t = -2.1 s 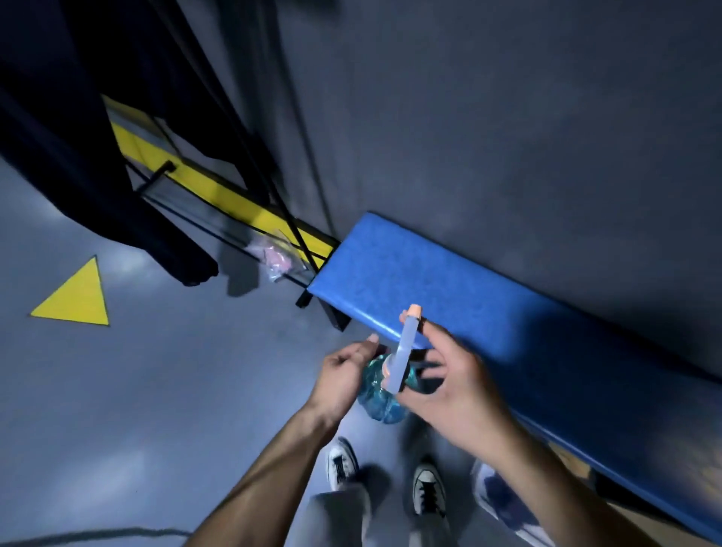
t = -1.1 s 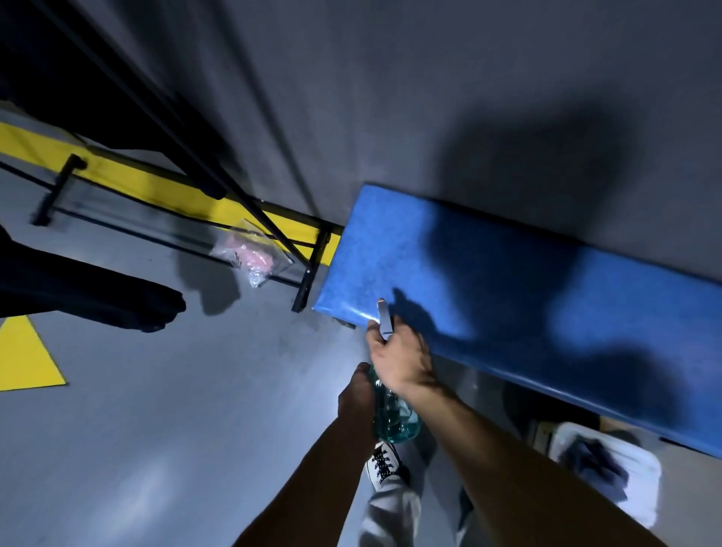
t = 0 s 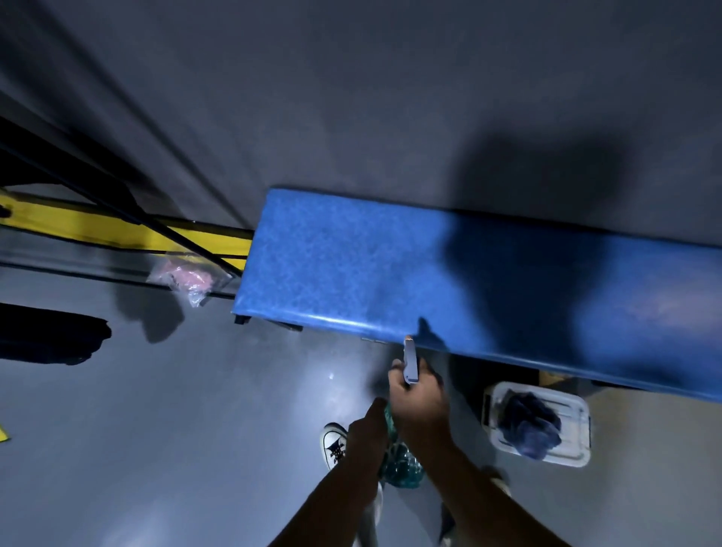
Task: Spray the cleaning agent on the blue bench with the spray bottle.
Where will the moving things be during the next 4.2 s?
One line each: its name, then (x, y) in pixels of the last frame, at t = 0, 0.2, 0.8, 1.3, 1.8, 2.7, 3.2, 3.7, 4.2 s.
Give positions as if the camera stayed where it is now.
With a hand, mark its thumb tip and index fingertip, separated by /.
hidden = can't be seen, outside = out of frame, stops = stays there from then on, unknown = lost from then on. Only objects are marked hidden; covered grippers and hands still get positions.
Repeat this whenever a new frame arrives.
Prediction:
green spray bottle: (403, 451) (416, 459) (468, 464) (517, 483) (560, 493) (658, 510) (705, 514) outside outside
left hand: (392, 402)/(401, 420) (410, 408)/(418, 418) (459, 417)/(463, 440) (510, 434)/(516, 458) (559, 444)/(561, 470) (661, 457)/(647, 471) (721, 468)/(697, 476) unknown
right hand: (394, 358)/(398, 365) (412, 365)/(412, 372) (480, 374)/(476, 382) (543, 390)/(537, 388) (599, 408)/(586, 408) outside outside outside outside

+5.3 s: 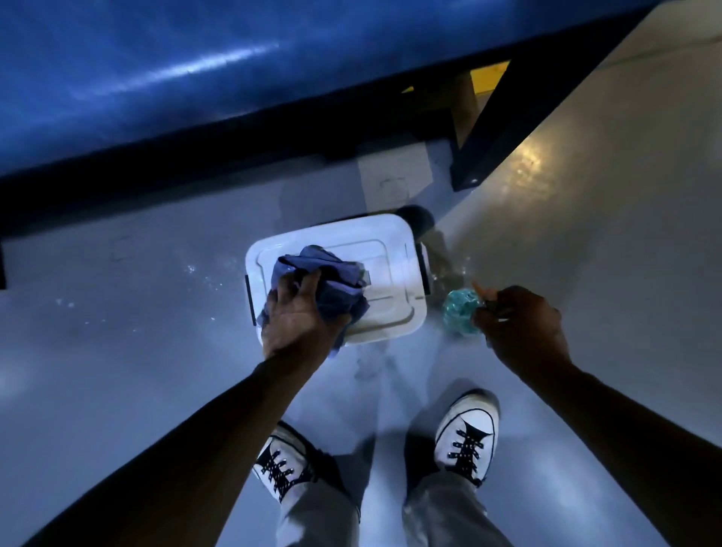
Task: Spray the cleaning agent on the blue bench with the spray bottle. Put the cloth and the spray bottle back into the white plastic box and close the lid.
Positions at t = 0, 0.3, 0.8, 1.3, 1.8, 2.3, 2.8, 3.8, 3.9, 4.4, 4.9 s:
green spray bottle: (465, 309) (455, 307) (445, 307) (471, 311) (471, 311) (471, 311) (471, 311) (462, 316) (462, 315) (461, 316) (354, 281)
blue cloth: (323, 288) (338, 295) (361, 384) (346, 385) (346, 385) (346, 385) (346, 385) (357, 373) (357, 373) (339, 353) (322, 297)
white plastic box lid: (341, 280) (341, 280) (341, 280) (339, 281) (340, 285) (347, 416) (482, 412) (487, 395) stops
left hand: (351, 313)/(322, 271) (340, 307)/(331, 279) (356, 407)/(343, 374) (263, 323)/(257, 308) (273, 311)/(256, 300) (266, 439)/(256, 428) (415, 434)/(414, 417) (361, 388)/(344, 359) (352, 386)/(344, 363) (322, 368)/(314, 342) (307, 283)/(303, 289)
right hand: (478, 314)/(486, 312) (465, 306)/(474, 304) (417, 315)/(417, 301) (392, 289)/(407, 278) (397, 293)/(403, 285) (418, 435)/(426, 408) (552, 435)/(549, 424) (444, 338)/(464, 295) (442, 334)/(467, 293) (438, 353)/(471, 299) (352, 312)/(360, 255)

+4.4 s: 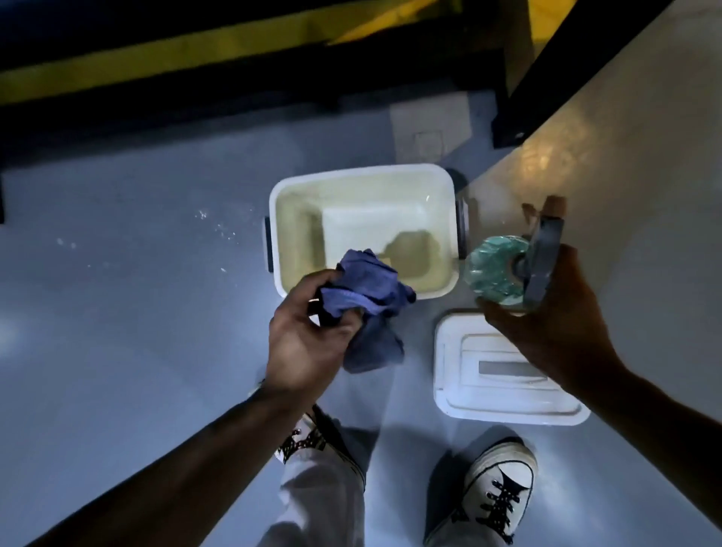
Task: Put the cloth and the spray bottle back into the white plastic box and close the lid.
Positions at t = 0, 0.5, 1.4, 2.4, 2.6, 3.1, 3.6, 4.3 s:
green spray bottle: (508, 268) (385, 230) (370, 239) (374, 234) (374, 234) (374, 234) hidden hidden
blue cloth: (367, 302) (344, 251) (344, 254) (344, 254) (344, 254) (344, 254) hidden hidden
white plastic box lid: (510, 369) (510, 369) (510, 369) (511, 366) (524, 367) (510, 331) (372, 245) (364, 236)
left hand: (350, 313)/(344, 283) (331, 231)/(326, 239) (322, 266)/(325, 269) (455, 361)/(440, 353) (461, 360)/(449, 351) (413, 326)/(397, 323) (279, 254)/(278, 250) (287, 237)/(274, 225)
right hand: (479, 306)/(522, 249) (382, 261)/(397, 199) (377, 257)/(385, 215) (571, 370)/(587, 369) (579, 367)/(589, 380) (593, 325)/(614, 325) (453, 232)/(478, 224) (434, 230)/(456, 231)

